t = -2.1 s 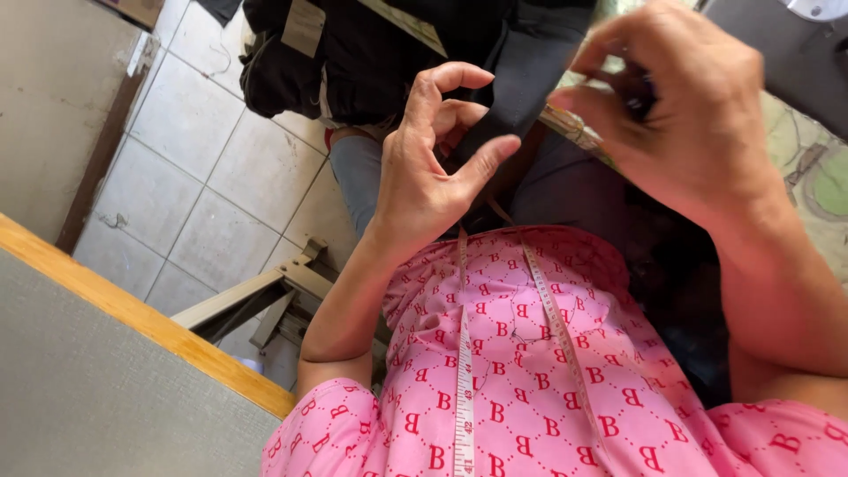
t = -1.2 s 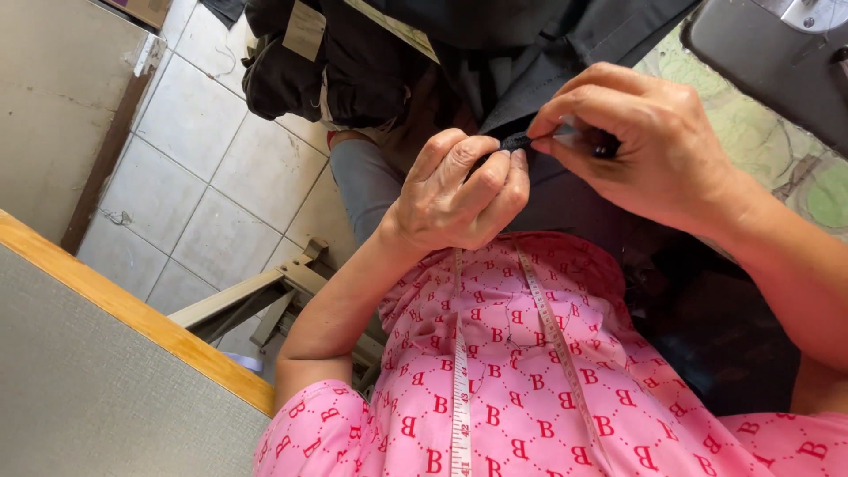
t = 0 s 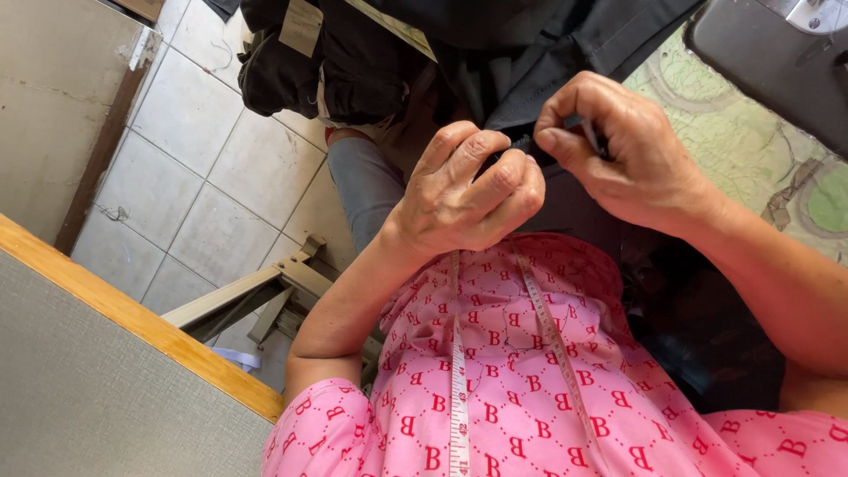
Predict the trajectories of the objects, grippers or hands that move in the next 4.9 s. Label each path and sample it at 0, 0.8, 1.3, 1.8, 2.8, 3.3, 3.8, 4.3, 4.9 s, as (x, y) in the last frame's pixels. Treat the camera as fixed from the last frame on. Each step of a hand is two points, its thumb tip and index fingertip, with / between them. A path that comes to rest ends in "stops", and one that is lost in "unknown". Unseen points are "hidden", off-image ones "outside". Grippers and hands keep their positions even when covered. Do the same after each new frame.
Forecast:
black trousers: (537, 53) (536, 42) (521, 22) outside (475, 5) outside outside outside (465, 10)
small thread snips: (591, 135) (612, 158) (719, 115) (642, 175) outside outside outside (689, 89) (583, 100)
left hand: (524, 152)/(528, 176) (516, 139)/(524, 154) (513, 118)/(528, 130) (544, 87)/(531, 131) (458, 91)/(448, 99) (555, 75)/(516, 43) (539, 73)/(550, 17) (524, 83)/(535, 56) (535, 92)/(544, 66)
right hand: (547, 129)/(552, 135) (565, 172)/(563, 162) (638, 142)/(630, 152) (626, 142)/(621, 141) outside outside/(585, 2) outside (627, 73)/(643, 62) (574, 107)/(583, 101)

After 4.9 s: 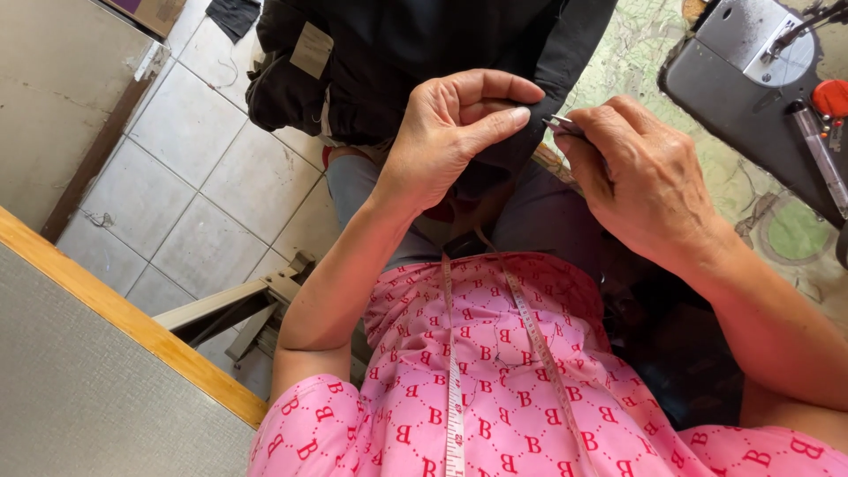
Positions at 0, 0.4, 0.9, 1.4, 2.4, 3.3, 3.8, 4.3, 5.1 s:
black trousers: (470, 42) (472, 44) (469, 45) (470, 45) (455, 9) (485, 0) (488, 8) (483, 12) (481, 12)
small thread snips: (570, 127) (571, 129) (585, 129) (634, 136) (597, 34) (625, 64) (578, 102) (601, 97) hidden
left hand: (528, 116)/(537, 95) (534, 117)/(541, 96) (545, 119)/(552, 101) (533, 123)/(542, 105) (548, 78)/(542, 66) (531, 104)/(536, 115) (537, 128)/(538, 137) (525, 122)/(531, 134) (523, 100)/(513, 128)
right hand: (562, 133)/(570, 128) (564, 133)/(569, 128) (566, 137)/(571, 134) (563, 146)/(598, 115) (568, 45)/(563, 17) (554, 79)/(567, 72) (549, 110)/(548, 118) (537, 117)/(544, 98) (593, 105)/(570, 103)

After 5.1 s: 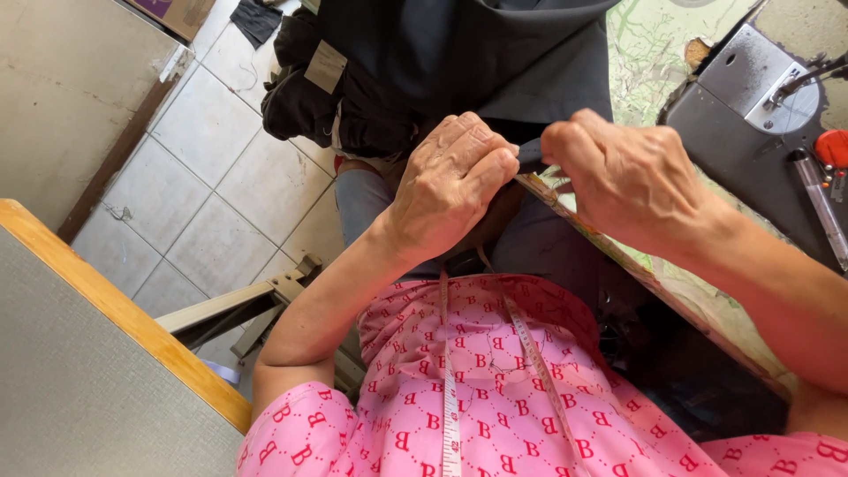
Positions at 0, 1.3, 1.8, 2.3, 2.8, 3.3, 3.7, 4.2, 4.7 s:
black trousers: (477, 60) (467, 54) (482, 48) (487, 48) (485, 51) (485, 48) (474, 42) (477, 39) (471, 35)
small thread snips: hidden (637, 14) (577, 118) (572, 115) (626, 108) (671, 87) (714, 66) (627, 125) (564, 155)
left hand: (511, 150)/(502, 174) (512, 123)/(541, 110) (531, 111)/(541, 101) (535, 115)/(544, 101) (534, 121)/(543, 109) (536, 124)/(546, 114) (549, 105)/(542, 103) (546, 112)/(534, 103) (531, 125)/(517, 114)
right hand: (587, 146)/(565, 144) (595, 23)/(614, 13) (564, 128)/(576, 113) (566, 122)/(571, 112) (576, 112)/(604, 94) (603, 72)/(634, 82) (646, 52)/(667, 53) (574, 115)/(589, 114) (582, 98)/(561, 99)

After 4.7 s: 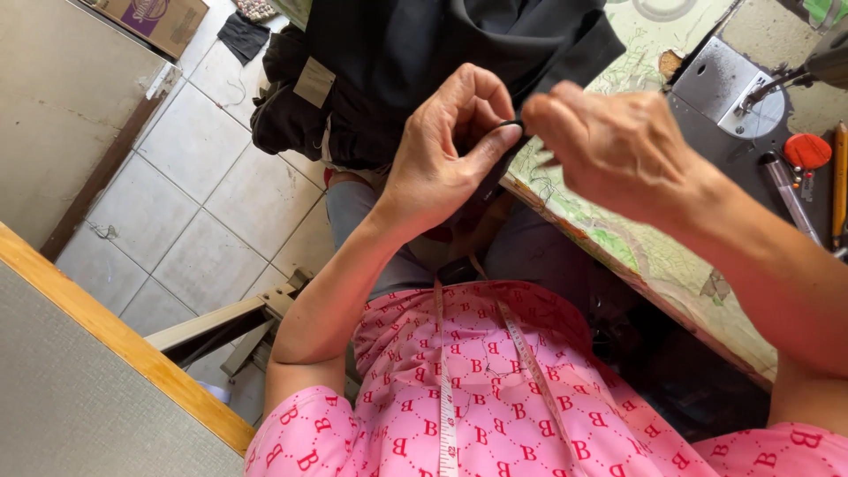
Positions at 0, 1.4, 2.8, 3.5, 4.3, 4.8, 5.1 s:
black trousers: (457, 46) (455, 63) (455, 69) (458, 67) (455, 71) (503, 42) (472, 7)
small thread snips: (550, 160) (582, 155) (667, 102) (640, 128) (614, 111) (752, 13) (614, 113)
left hand: (518, 131)/(504, 121) (535, 157)/(530, 166) (521, 163)/(519, 181) (526, 159)/(521, 176) (506, 157)/(509, 164) (547, 180)/(511, 122) (509, 67)/outside
right hand: (565, 105)/(546, 106) (554, 159)/(569, 152) (611, 92)/(627, 95) (573, 129)/(581, 131) (570, 116)/(602, 70) (745, 13)/outside (629, 108)/(629, 95)

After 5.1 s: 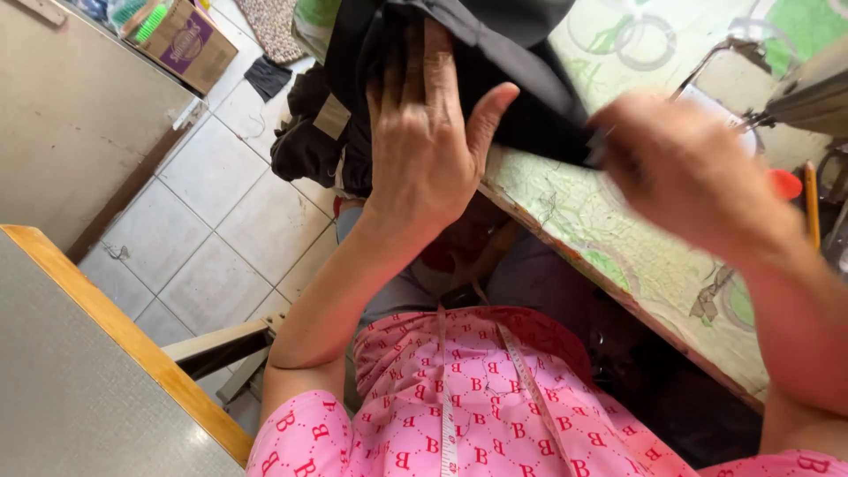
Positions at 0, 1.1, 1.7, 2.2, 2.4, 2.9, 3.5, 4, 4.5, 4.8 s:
black trousers: (477, 53) (513, 7) (528, 46) (517, 83) (524, 83) (524, 89) stops
small thread snips: (599, 143) outside outside (652, 35) (596, 111) (525, 143) (503, 167) (550, 136) (533, 176) (557, 164)
left hand: (507, 100)/(437, 24) outside (502, 149)/(497, 132) (475, 151)/(477, 159) (481, 143)/(482, 149) (476, 151)/(473, 152) (477, 147)/(477, 143) (481, 153)/(481, 145) (491, 160)/(498, 155) (493, 159)/(495, 158)
right hand: (612, 139)/(611, 128) outside outside (611, 48)/(645, 33) (555, 121)/(571, 107) (513, 158)/(521, 144) (504, 172)/(507, 165) (528, 148)/(537, 143) (491, 169)/(511, 163) (501, 157)/(528, 155)

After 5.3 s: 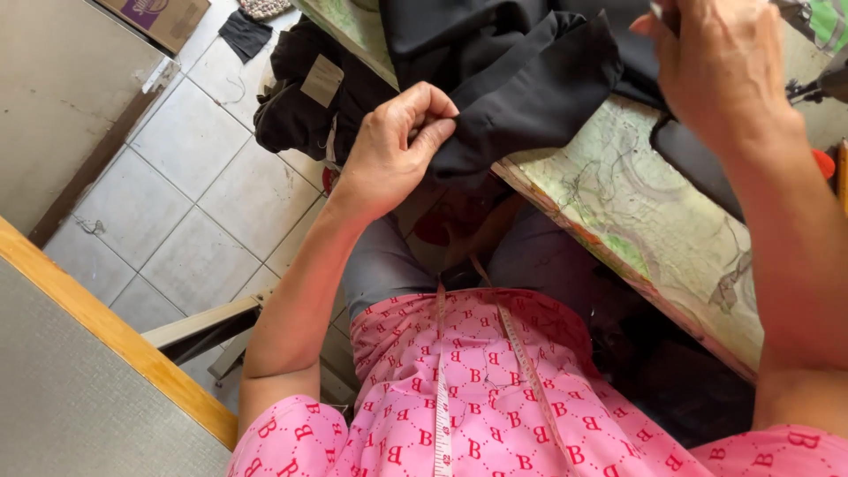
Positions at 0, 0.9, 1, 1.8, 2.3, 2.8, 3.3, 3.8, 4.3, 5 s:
black trousers: (523, 66) (532, 66) (547, 63) (545, 70) (542, 67) (534, 72) (538, 77) (544, 76) (549, 74) (551, 72)
small thread snips: (662, 13) (636, 101) (592, 144) (542, 142) (586, 136) (625, 98) (619, 108) (569, 116) (556, 133) (556, 133)
left hand: (453, 127)/(458, 126) (487, 125)/(497, 134) (495, 132)/(498, 142) (503, 149)/(501, 162) (511, 153)/(513, 166) (523, 160)/(520, 175) (526, 168)/(526, 144) (500, 139)/(497, 123) (517, 140)/(511, 134) (519, 128)/(523, 114)
right hand: (637, 25)/(646, 19) (580, 114)/(602, 70) (547, 141)/(558, 123) (523, 154)/(533, 143) (524, 146)/(536, 123) (577, 97)/(593, 100) (570, 114)/(578, 112) (555, 131)/(569, 113) (543, 138)/(552, 128) (546, 137)/(549, 132)

